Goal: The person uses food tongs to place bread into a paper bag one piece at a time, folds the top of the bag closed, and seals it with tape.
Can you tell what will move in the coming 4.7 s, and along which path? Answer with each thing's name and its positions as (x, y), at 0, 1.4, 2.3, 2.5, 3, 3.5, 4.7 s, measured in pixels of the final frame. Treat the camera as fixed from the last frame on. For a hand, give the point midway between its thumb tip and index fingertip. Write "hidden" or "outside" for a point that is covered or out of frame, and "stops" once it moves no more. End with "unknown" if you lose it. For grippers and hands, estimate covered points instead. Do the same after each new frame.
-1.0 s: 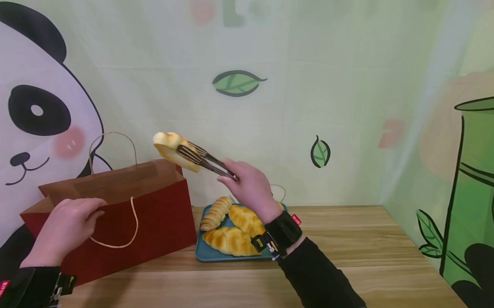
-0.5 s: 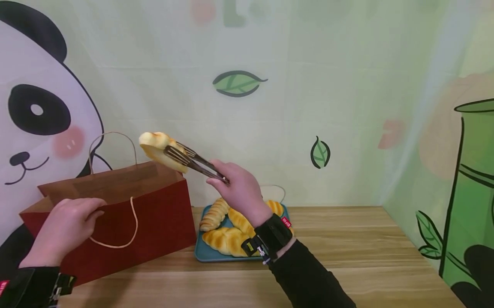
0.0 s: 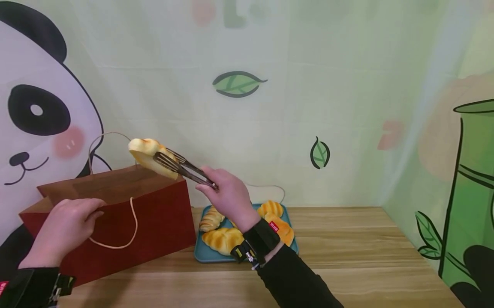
metal food tongs: (188, 169) (177, 178) (184, 184) (186, 185) (190, 188) (197, 193) (214, 206)
thick toast slice: (153, 157) (146, 168) hidden hidden hidden hidden hidden
right hand: (198, 177) (191, 185) (194, 190) (196, 190) (198, 194) (204, 198) (218, 210)

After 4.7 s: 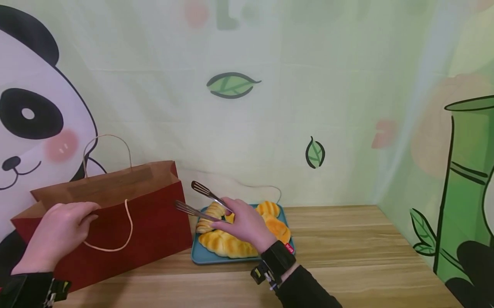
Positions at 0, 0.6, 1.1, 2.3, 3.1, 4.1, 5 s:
metal food tongs: (210, 208) (219, 217) (225, 223) (239, 238) (242, 244) stops
right hand: (214, 212) (222, 218) (227, 222) (240, 235) (244, 239) stops

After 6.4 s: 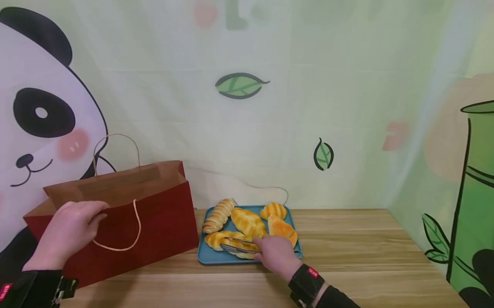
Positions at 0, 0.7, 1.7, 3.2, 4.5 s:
metal food tongs: (252, 246) (253, 246) (254, 242) (254, 230) (256, 210)
long braided bread: (235, 244) (236, 243) (237, 242) (235, 230) (237, 208)
right hand: (251, 244) (251, 241) (253, 239) (253, 227) (256, 211)

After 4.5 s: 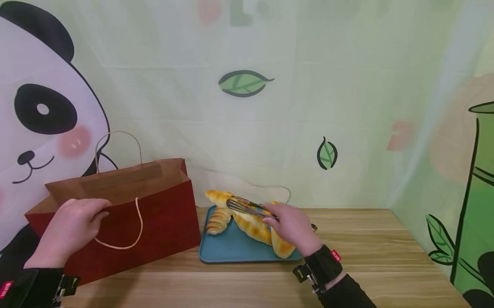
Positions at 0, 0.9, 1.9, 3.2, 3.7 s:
metal food tongs: (259, 210) (261, 203) (253, 188) (224, 172) (212, 167)
long braided bread: (239, 207) (241, 198) (231, 183) (200, 168) (188, 163)
right hand: (259, 210) (261, 205) (256, 191) (230, 175) (220, 170)

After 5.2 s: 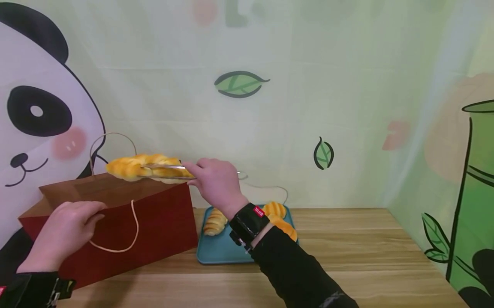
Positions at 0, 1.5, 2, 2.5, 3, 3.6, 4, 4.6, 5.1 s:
metal food tongs: (179, 172) (205, 174) (218, 177) (236, 182) (249, 190) (256, 204) (256, 215) (246, 220) (239, 225)
long braided bread: (148, 169) (145, 190) stops
right hand: (188, 173) (208, 175) (223, 179) (241, 183) (250, 191) (255, 202) (252, 211) (246, 217) (242, 219)

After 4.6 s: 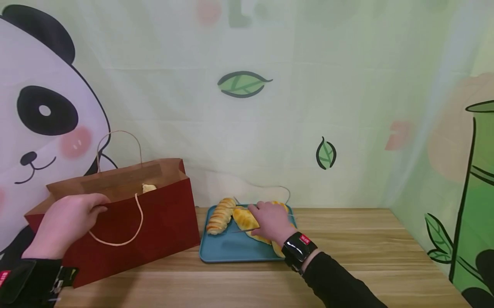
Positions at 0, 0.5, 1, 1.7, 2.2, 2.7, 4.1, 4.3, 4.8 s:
metal food tongs: (249, 219) (242, 224) (238, 225) (237, 226) (237, 226) (237, 226) (241, 218) (242, 217) (245, 213)
right hand: (248, 216) (244, 218) (241, 222) (242, 224) (242, 224) (243, 224) (246, 215) (247, 214) (248, 212)

